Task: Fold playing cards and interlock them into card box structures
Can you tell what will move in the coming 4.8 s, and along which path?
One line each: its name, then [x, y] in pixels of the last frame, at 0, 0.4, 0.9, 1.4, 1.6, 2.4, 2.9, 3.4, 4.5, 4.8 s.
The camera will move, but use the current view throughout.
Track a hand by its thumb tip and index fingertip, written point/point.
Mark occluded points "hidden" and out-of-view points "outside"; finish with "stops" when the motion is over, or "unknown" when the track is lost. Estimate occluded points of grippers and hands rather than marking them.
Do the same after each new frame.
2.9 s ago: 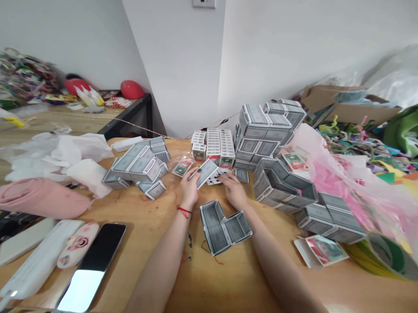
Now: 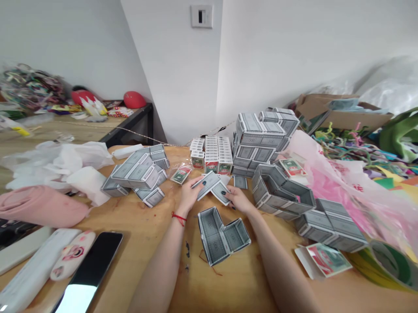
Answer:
grey-backed playing card: [221, 192] [221, 193] [222, 195] [222, 196] [222, 196] [222, 190] [219, 185] [217, 182] [218, 178] [217, 178]
folded grey playing card: [240, 183] [240, 183] [240, 183] [240, 183] [240, 183] [239, 181] [237, 182] [225, 182] [229, 184] [230, 185]
left hand: [204, 185]/[203, 178] [205, 186]/[205, 179] [207, 187]/[208, 181] [208, 189]/[209, 181] [209, 190]/[211, 182] [207, 185]/[206, 177] [204, 182]/[203, 175] [202, 181]/[200, 174] stops
right hand: [222, 194]/[223, 195] [221, 194]/[223, 195] [221, 194]/[220, 191] [221, 194]/[220, 192] [221, 193]/[221, 193] [237, 184]/[235, 183] [236, 187]/[243, 174] [223, 189]/[231, 175] [223, 189]/[232, 177] [223, 190]/[233, 181]

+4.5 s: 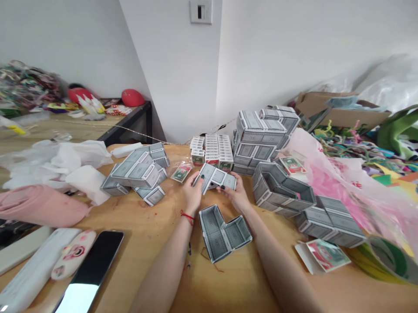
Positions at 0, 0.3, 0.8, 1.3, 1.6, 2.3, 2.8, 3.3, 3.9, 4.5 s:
grey-backed playing card: [206, 177] [206, 177] [206, 177] [208, 177] [207, 181] [204, 188] stops
grey-backed playing card: [218, 177] [218, 176] [218, 177] [220, 177] [220, 178] [217, 183] [215, 185] [216, 183] [214, 180] [214, 180]
left hand: [201, 178]/[199, 172] [201, 178]/[199, 172] [201, 177]/[199, 171] [203, 179]/[201, 173] [205, 181]/[203, 171] [206, 186]/[207, 174] [205, 187]/[206, 174] [206, 186]/[206, 175] stops
right hand: [224, 187]/[232, 175] [224, 188]/[234, 179] [225, 189]/[234, 179] [223, 187]/[234, 175] [225, 189]/[229, 174] [222, 194]/[224, 178] [222, 197]/[223, 181] [222, 195]/[223, 180] stops

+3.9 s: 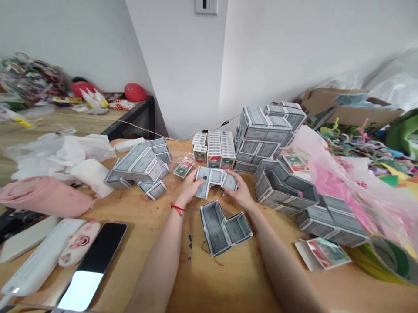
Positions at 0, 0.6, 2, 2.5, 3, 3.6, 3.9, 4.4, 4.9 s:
grey-backed playing card: [202, 183] [203, 182] [204, 185] [206, 185] [206, 185] [208, 185] [208, 185] [210, 186] [211, 188]
left hand: [207, 180]/[206, 171] [207, 179]/[206, 170] [208, 182]/[209, 170] [209, 184]/[210, 171] [208, 184]/[206, 168] [211, 184]/[209, 169] [212, 184]/[209, 169] [214, 186]/[212, 170] [215, 187]/[214, 171]
right hand: [223, 190]/[227, 173] [223, 190]/[226, 173] [224, 193]/[224, 177] [224, 194]/[224, 179] [225, 194]/[223, 178] [224, 193]/[226, 179] [223, 192]/[226, 178] [220, 191]/[224, 177] [224, 184]/[224, 181]

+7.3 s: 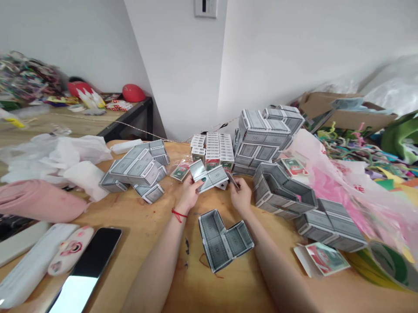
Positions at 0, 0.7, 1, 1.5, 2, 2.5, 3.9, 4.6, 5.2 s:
grey-backed playing card: [213, 178] [207, 171] [211, 171] [214, 176] [208, 177] [209, 179] [200, 184] [204, 185] [206, 186]
folded grey playing card: [197, 170] [189, 170] [193, 170] [197, 170] [192, 173] [193, 174] [185, 182] [190, 183] [192, 183]
grey-backed playing card: [233, 179] [219, 187] [216, 191] [217, 193] [216, 194] [217, 194] [210, 196] [214, 198] [214, 199]
left hand: [204, 180]/[201, 171] [201, 177]/[198, 172] [204, 178]/[203, 173] [208, 180]/[208, 176] [194, 175]/[194, 165] [198, 176]/[197, 169] [175, 172]/[180, 180] [182, 173]/[184, 181] [184, 173]/[187, 182]
right hand: [232, 183]/[231, 185] [219, 187]/[220, 186] [215, 190]/[216, 193] [215, 193]/[218, 196] [215, 194]/[216, 196] [216, 194]/[217, 196] [212, 196]/[216, 199] stops

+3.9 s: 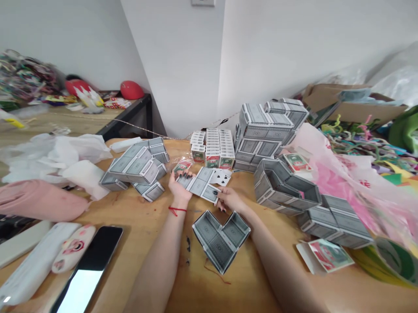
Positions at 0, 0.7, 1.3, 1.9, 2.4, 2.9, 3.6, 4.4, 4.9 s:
grey-backed playing card: [201, 182] [205, 183] [207, 183] [207, 183] [205, 183] [206, 183] stops
folded grey playing card: [185, 180] [190, 180] [192, 181] [192, 180] [190, 180] [191, 180] stops
left hand: [174, 170]/[180, 178] [181, 170]/[184, 178] [184, 170]/[187, 180] [183, 170]/[185, 179] [182, 171]/[184, 179] [183, 170]/[186, 179] [185, 170]/[187, 179] stops

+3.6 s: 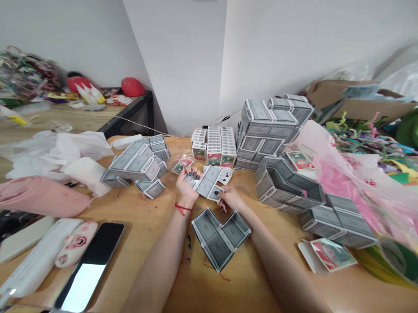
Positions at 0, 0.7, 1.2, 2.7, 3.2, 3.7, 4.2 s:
left hand: [185, 167]/[188, 177] [187, 168]/[190, 176] [186, 167]/[190, 177] [185, 167]/[192, 168] [186, 168]/[193, 170] stops

